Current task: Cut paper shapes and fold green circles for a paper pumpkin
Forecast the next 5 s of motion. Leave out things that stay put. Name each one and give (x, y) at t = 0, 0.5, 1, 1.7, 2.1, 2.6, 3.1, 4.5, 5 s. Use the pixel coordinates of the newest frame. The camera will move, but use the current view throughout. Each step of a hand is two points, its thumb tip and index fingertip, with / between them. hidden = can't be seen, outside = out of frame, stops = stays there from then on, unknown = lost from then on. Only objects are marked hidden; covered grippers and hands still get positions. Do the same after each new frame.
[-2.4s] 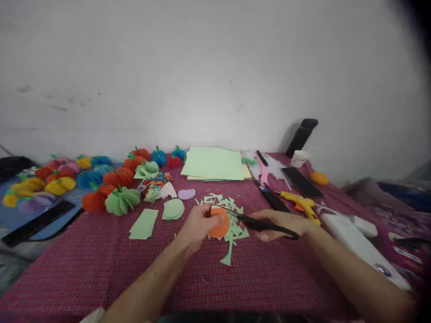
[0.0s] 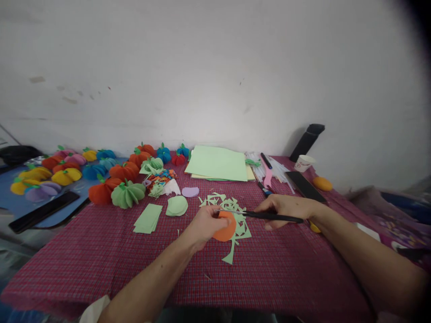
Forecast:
black scissors: (258, 215) (254, 215) (273, 221) stops
orange paper template: (226, 226) (219, 206) (213, 196) (209, 183) (211, 183) (212, 183) (213, 182) (206, 201) (198, 220)
rounded green paper cutout: (224, 211) hidden hidden hidden hidden hidden hidden (175, 203) (178, 204)
left hand: (230, 223)/(230, 221) (220, 201)/(221, 200) (213, 193)/(213, 190) (207, 191)/(205, 180) (203, 187)/(209, 188) (203, 187)/(209, 189) (204, 187)/(207, 190) (170, 199)/(169, 201) (172, 198)/(171, 202)
right hand: (273, 233)/(258, 226) (261, 220)/(255, 212) (222, 202)/(222, 189) (212, 186)/(210, 189) (215, 185)/(213, 191) (216, 184)/(213, 190) (217, 184)/(213, 191) (210, 199)/(210, 201) (203, 216)/(205, 220)

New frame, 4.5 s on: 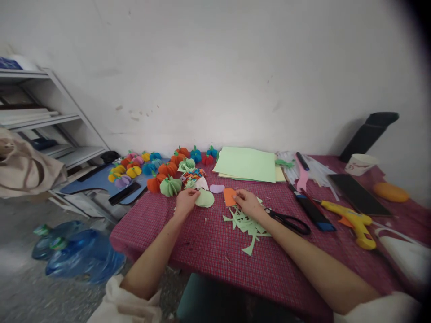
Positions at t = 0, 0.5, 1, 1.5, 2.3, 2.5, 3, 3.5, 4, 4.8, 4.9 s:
orange paper template: (230, 197) (222, 213) (225, 212) (225, 207) (213, 231) (212, 231) (238, 194) (244, 200) (242, 204) (246, 201) (246, 201)
green paper rectangle: (183, 206) (183, 206) (183, 206) (183, 206) (186, 204) (178, 197) (222, 188) (246, 191) stops
left hand: (200, 193)/(199, 194) (202, 193)/(201, 196) (215, 203)/(203, 194) (192, 193)/(183, 191) (186, 205)/(182, 201) (175, 201)/(174, 204) (217, 191)/(218, 195) (240, 202)/(242, 200) (234, 200)/(239, 197) (239, 201)/(242, 197) (238, 200)/(242, 198)
right hand: (234, 196)/(233, 198) (227, 210)/(228, 214) (229, 209)/(230, 212) (230, 203)/(232, 210) (218, 227)/(220, 231) (217, 228)/(220, 231) (243, 191)/(241, 196) (249, 200)/(248, 201) (249, 203)/(247, 204) stops

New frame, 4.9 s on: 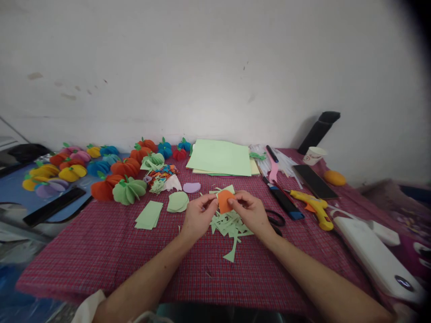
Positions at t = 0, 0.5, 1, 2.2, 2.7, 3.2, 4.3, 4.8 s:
orange paper template: (226, 201) (224, 203) (224, 204) (221, 210) (220, 217) (225, 225) (221, 202) (219, 209)
green paper rectangle: (225, 191) (223, 194) (224, 194) (222, 198) (222, 206) (222, 213) (219, 196) (216, 200)
left hand: (218, 201)/(221, 198) (217, 199)/(221, 201) (220, 202)/(221, 205) (225, 207)/(224, 204) (216, 204)/(218, 203) (220, 220)/(215, 224) (218, 202)/(221, 196) (225, 206)/(226, 203)
right hand: (231, 200)/(230, 204) (228, 203)/(229, 207) (228, 204)/(229, 208) (226, 207)/(228, 193) (225, 213)/(225, 195) (228, 222)/(221, 202) (228, 202)/(229, 207) (225, 207)/(228, 212)

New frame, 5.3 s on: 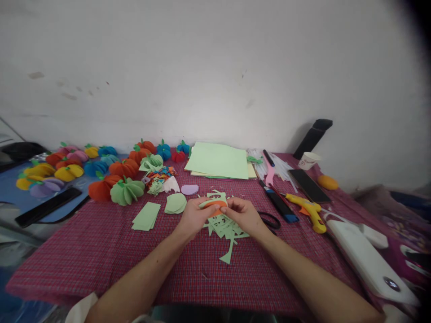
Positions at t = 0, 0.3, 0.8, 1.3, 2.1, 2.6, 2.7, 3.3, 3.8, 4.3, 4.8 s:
black scissors: (267, 219) (267, 219) (249, 217) (250, 214) (206, 180) (216, 175) (216, 175) (215, 176) (220, 173) stops
orange paper template: (216, 208) (215, 207) (203, 198) (198, 193) (201, 197) (206, 196) stops
green paper rectangle: (213, 201) (212, 200) (199, 189) (193, 185) (196, 190) (204, 186) stops
left hand: (220, 206)/(220, 205) (218, 204)/(218, 204) (205, 193)/(205, 192) (199, 189)/(201, 187) (203, 192)/(206, 189) (196, 186)/(205, 191) (197, 187)/(205, 191) (199, 188)/(207, 191) (215, 203)/(199, 175) (214, 199)/(203, 177) (204, 191)/(208, 188)
right hand: (222, 209)/(223, 212) (222, 209)/(225, 214) (258, 225)/(248, 217) (265, 227)/(257, 208) (208, 196)/(212, 178) (215, 191)/(218, 176) (216, 191)/(219, 176) (215, 192)/(218, 177) (218, 188)/(222, 176) stops

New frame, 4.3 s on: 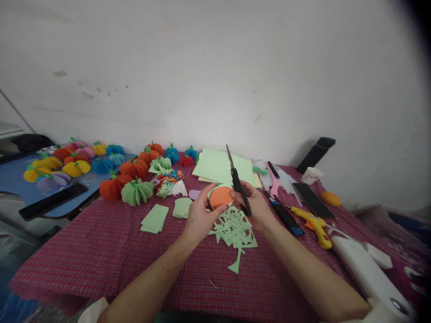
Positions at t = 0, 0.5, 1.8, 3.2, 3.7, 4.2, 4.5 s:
black scissors: (236, 180) (235, 182) (227, 187) (231, 215) (228, 216) stops
orange paper template: (221, 197) (220, 199) (215, 205) (204, 193) stops
green paper rectangle: (217, 189) (215, 190) (213, 195) (198, 187) stops
left hand: (227, 206)/(216, 184) (219, 197)/(220, 195) (215, 194)/(222, 198) (208, 192)/(207, 192) stops
right hand: (232, 195)/(235, 183) (230, 195)/(233, 183) (223, 203)/(227, 187) (233, 227)/(224, 216) (231, 229)/(222, 216) stops

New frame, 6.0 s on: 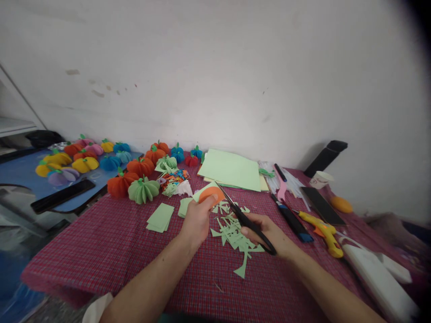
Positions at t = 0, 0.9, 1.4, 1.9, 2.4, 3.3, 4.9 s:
black scissors: (243, 219) (244, 218) (245, 217) (251, 218) (257, 221) (261, 222) (268, 228)
orange paper template: (212, 196) (220, 203) (221, 204) (222, 206) (224, 209) (226, 212) (230, 225)
green paper rectangle: (205, 189) (213, 196) (214, 195) (216, 197) (218, 199) (218, 202) (223, 211)
left hand: (218, 196)/(217, 196) (224, 205)/(226, 205) (226, 205)/(227, 205) (227, 208)/(229, 208) (230, 210)/(232, 209) (231, 215)/(233, 212) (233, 229)/(240, 226)
right hand: (243, 232)/(238, 229) (248, 231)/(238, 226) (249, 230)/(245, 232) (256, 230)/(243, 225) (262, 233)/(247, 226) (268, 236)/(255, 232) (274, 245)/(257, 236)

